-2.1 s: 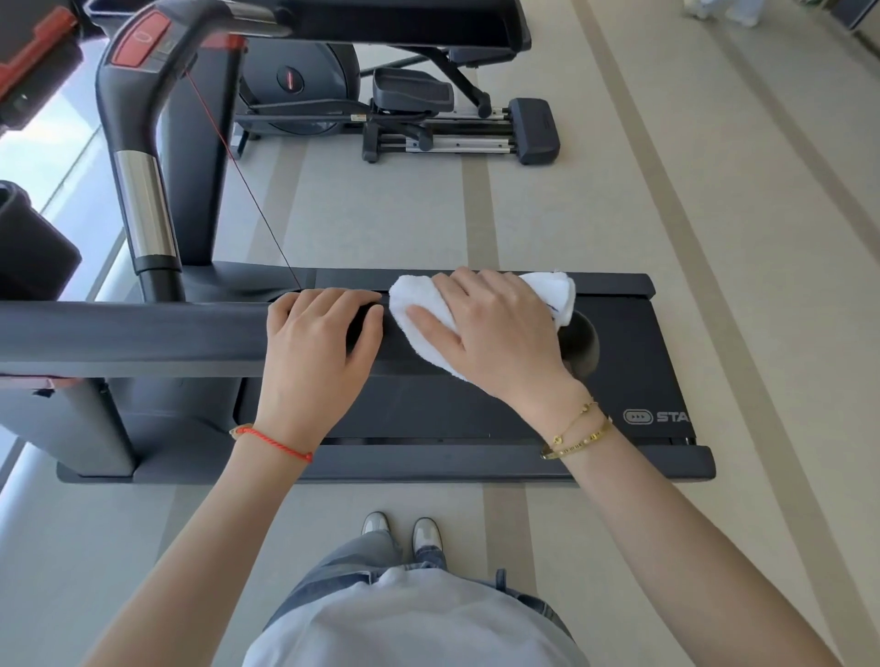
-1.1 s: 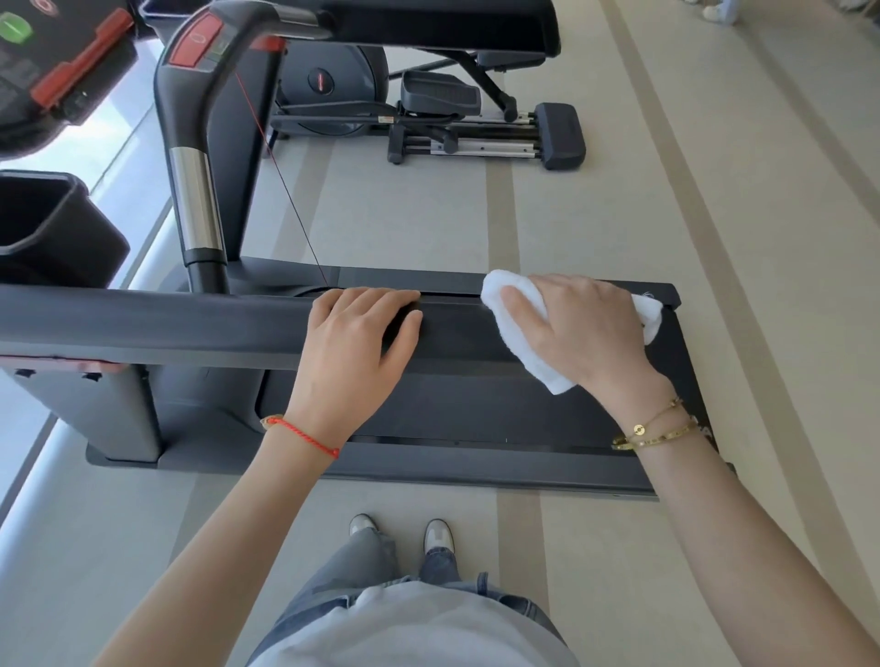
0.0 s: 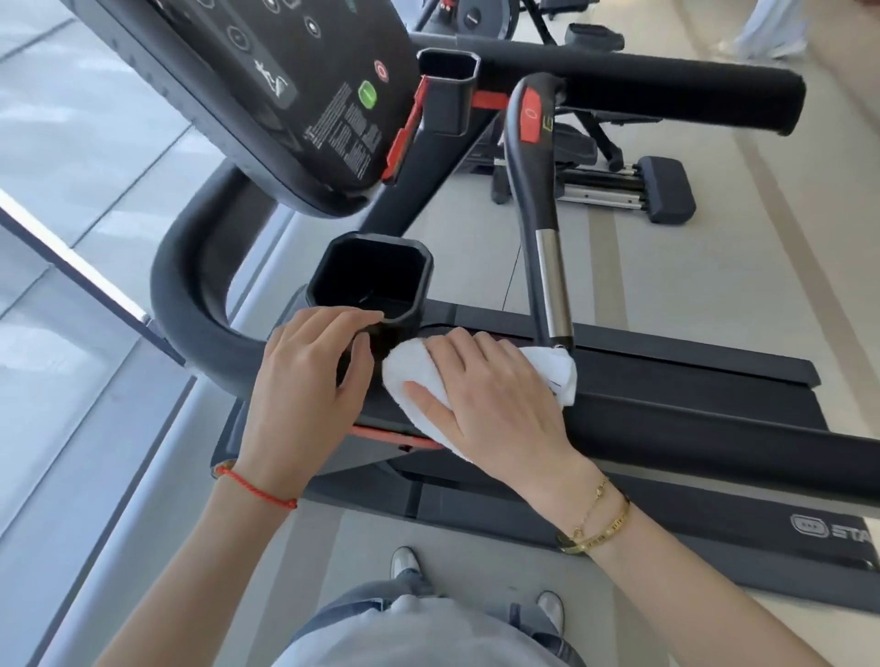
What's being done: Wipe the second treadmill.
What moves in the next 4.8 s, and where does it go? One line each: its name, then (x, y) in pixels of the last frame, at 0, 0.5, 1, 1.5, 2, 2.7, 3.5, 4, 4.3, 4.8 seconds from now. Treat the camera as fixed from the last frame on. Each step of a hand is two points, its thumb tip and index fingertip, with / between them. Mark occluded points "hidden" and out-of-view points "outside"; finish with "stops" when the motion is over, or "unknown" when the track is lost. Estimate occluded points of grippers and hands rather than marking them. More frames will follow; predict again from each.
white cleaning cloth: (454, 385) (436, 272) (387, 260) (382, 263) (415, 294) (378, 266) (391, 270) (416, 284) (402, 266) (359, 267)
left hand: (355, 339)/(374, 319) (318, 261)/(311, 237) (324, 261)/(329, 244) (332, 260)/(333, 240) (330, 260)/(333, 241) (325, 250)/(335, 254) (327, 261)/(327, 272) (324, 254)/(321, 283) (323, 263)/(323, 276) (300, 283)/(292, 306)
right hand: (414, 370)/(446, 362) (403, 240)/(434, 235) (348, 240)/(364, 234) (348, 233)/(376, 233) (401, 265)/(430, 248) (348, 243)/(361, 228) (373, 237)/(393, 239) (399, 256)/(420, 240) (382, 245)/(383, 227) (329, 282)/(302, 257)

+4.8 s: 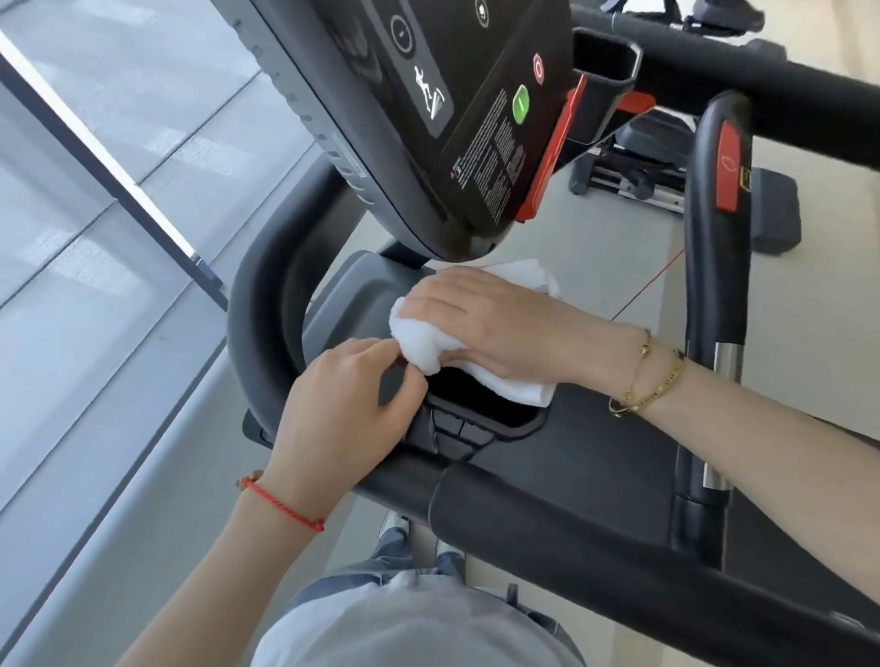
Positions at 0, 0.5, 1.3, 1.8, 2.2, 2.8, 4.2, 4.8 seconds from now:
white cleaning cloth: (474, 334) (482, 330) (472, 331) (489, 327) (532, 357) (541, 393) (538, 368) (537, 384)
left hand: (412, 362)/(398, 388) (409, 371)/(415, 358) (433, 364)/(424, 327) (444, 317)/(446, 299) (455, 312)/(472, 276) stops
right hand: (434, 346)/(409, 310) (462, 325)/(443, 278) (448, 323)/(443, 275) (457, 301)/(477, 291) (519, 329)/(540, 316) (528, 373)/(564, 369) (503, 383)/(524, 403) (481, 394)/(516, 409)

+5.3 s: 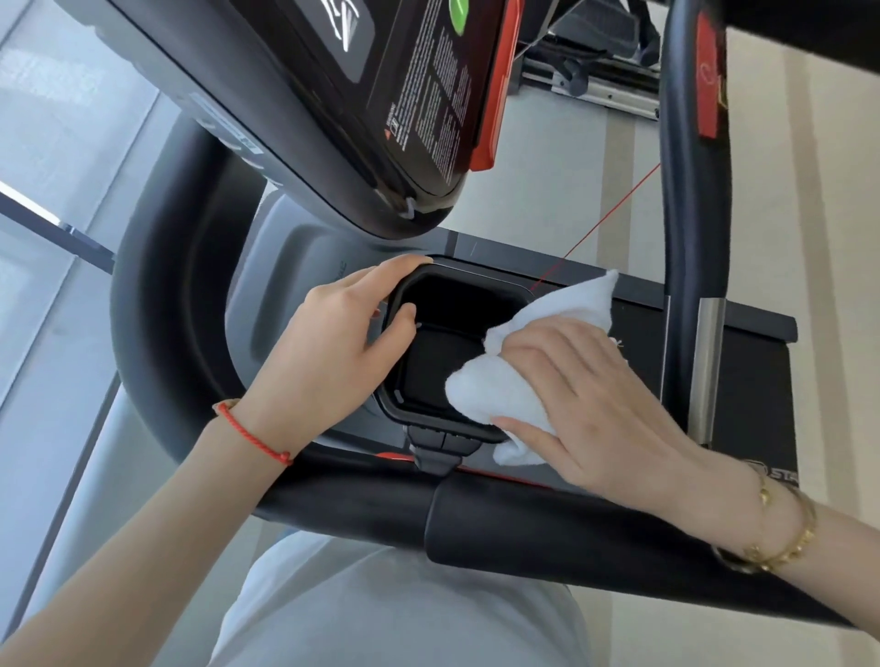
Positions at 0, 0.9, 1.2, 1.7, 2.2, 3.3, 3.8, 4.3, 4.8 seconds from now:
white cleaning cloth: (529, 369) (480, 326) (511, 340) (502, 326) (490, 323) (497, 369) (517, 366) (482, 422) (483, 416)
left hand: (411, 305)/(430, 256) (410, 300)/(414, 270) (410, 302)/(416, 270) (411, 310)/(410, 266) (399, 319)/(401, 271) (410, 299)/(433, 258) (409, 307)/(427, 253) (408, 298)/(422, 254) (399, 303)/(408, 262)
right hand: (497, 398)/(507, 356) (444, 300)/(446, 255) (480, 306)/(491, 277) (468, 298)/(488, 276) (460, 294)/(487, 278) (463, 401)/(479, 371) (454, 393)/(493, 385) (418, 374)/(456, 402) (413, 377)/(431, 424)

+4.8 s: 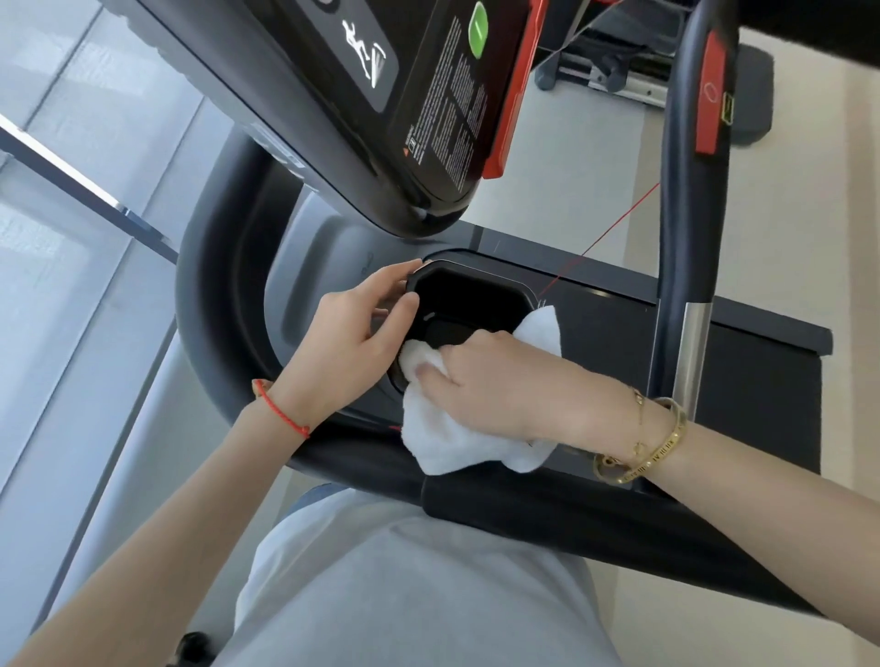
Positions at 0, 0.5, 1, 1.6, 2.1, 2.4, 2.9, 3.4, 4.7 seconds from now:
white cleaning cloth: (477, 396) (530, 384) (520, 340) (495, 315) (509, 322) (491, 308) (490, 322) (482, 304) (503, 323)
left hand: (411, 294)/(422, 258) (421, 306)/(426, 284) (419, 309)/(423, 293) (420, 307)/(408, 315) (417, 311)/(407, 314) (420, 315)/(411, 309) (424, 332)/(423, 311) (412, 334)/(418, 319) (407, 305)/(421, 307)
right hand: (419, 358)/(432, 400) (522, 388)/(524, 340) (510, 319)/(515, 268) (470, 296)/(486, 271) (479, 298)/(505, 283) (470, 305)/(456, 254) (471, 365)/(467, 337) (473, 348)/(485, 332) (467, 347)/(455, 349)

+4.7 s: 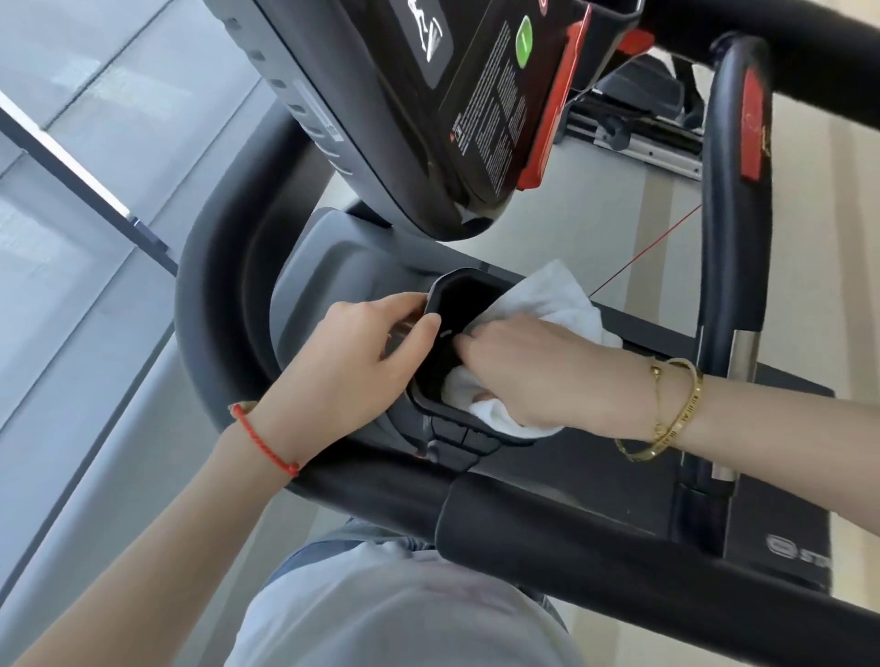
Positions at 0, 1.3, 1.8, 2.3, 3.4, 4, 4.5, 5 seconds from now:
white cleaning cloth: (533, 344) (515, 370) (523, 361) (533, 395) (498, 306) (546, 343) (500, 305) (555, 377)
left hand: (434, 313)/(447, 319) (434, 321)/(427, 359) (433, 322)/(414, 358) (440, 331)/(424, 366) (445, 330)/(422, 346) (442, 329)/(421, 346) (436, 348)/(425, 345) (431, 350)/(428, 299)
right hand: (492, 368)/(478, 369) (486, 382)/(506, 394) (476, 355)/(494, 356) (568, 400)/(544, 343) (475, 295)/(486, 248) (532, 326)/(566, 270) (486, 301)/(483, 246) (529, 368)/(582, 321)

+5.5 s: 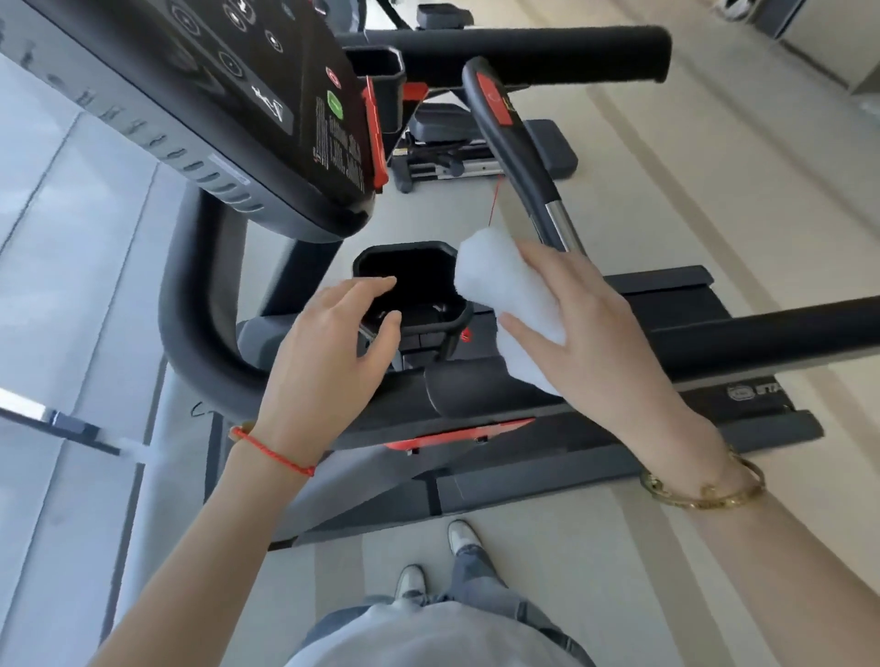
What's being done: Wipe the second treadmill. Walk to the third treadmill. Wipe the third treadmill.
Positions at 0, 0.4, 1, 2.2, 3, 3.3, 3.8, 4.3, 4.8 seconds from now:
white cleaning cloth: (509, 303) (610, 449) outside outside hidden hidden hidden hidden hidden
left hand: (390, 315)/(390, 278) (494, 386)/(511, 355) (853, 510)/(869, 489) outside unknown
right hand: (508, 311)/(511, 239) (603, 466)/(632, 390) outside unknown

